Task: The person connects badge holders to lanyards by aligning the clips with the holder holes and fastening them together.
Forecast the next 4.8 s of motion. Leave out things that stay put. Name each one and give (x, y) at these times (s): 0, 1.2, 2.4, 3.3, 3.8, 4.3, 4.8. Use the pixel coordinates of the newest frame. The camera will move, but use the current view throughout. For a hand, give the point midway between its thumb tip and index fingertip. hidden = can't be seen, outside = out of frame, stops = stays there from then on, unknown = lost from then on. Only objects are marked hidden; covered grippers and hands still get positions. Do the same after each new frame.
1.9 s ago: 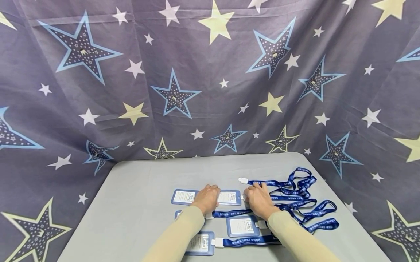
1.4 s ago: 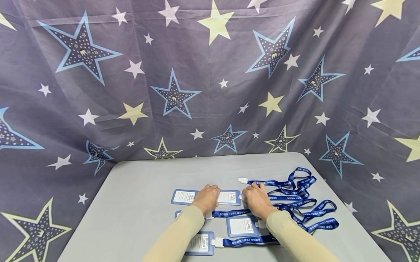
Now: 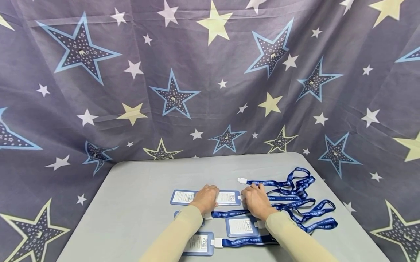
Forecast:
left hand: (213, 197) (208, 195) (187, 199) (181, 204) (179, 206) stops
right hand: (238, 197) (236, 196) (236, 195) (238, 189) (237, 184) stops

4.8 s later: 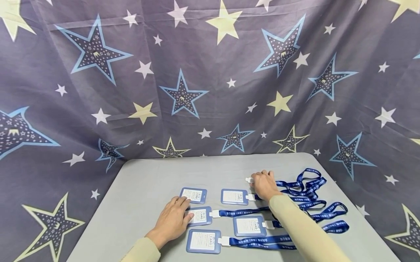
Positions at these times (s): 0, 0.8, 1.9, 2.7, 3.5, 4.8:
blue lanyard with white clip: (293, 184) (293, 184) (292, 184) (290, 185) (286, 183) (282, 183)
left hand: (187, 206) (188, 205) (188, 203) (189, 202) (190, 197) (189, 194)
right hand: (246, 183) (247, 183) (246, 182) (243, 185) (237, 185) (231, 184)

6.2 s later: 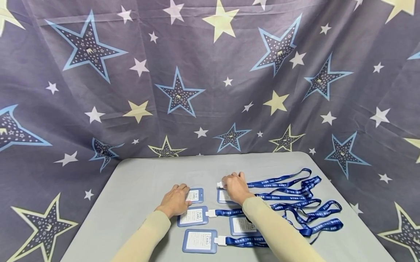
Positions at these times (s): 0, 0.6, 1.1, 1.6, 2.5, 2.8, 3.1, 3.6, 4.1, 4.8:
blue lanyard with white clip: (271, 180) (269, 181) (267, 180) (265, 181) (261, 182) (260, 182) stops
right hand: (218, 185) (215, 186) (213, 189) (211, 190) (207, 192) (206, 192) stops

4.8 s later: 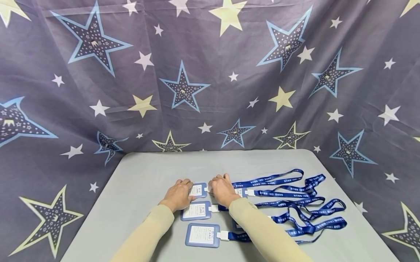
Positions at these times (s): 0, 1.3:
left hand: (189, 190) (180, 185)
right hand: (206, 188) (223, 179)

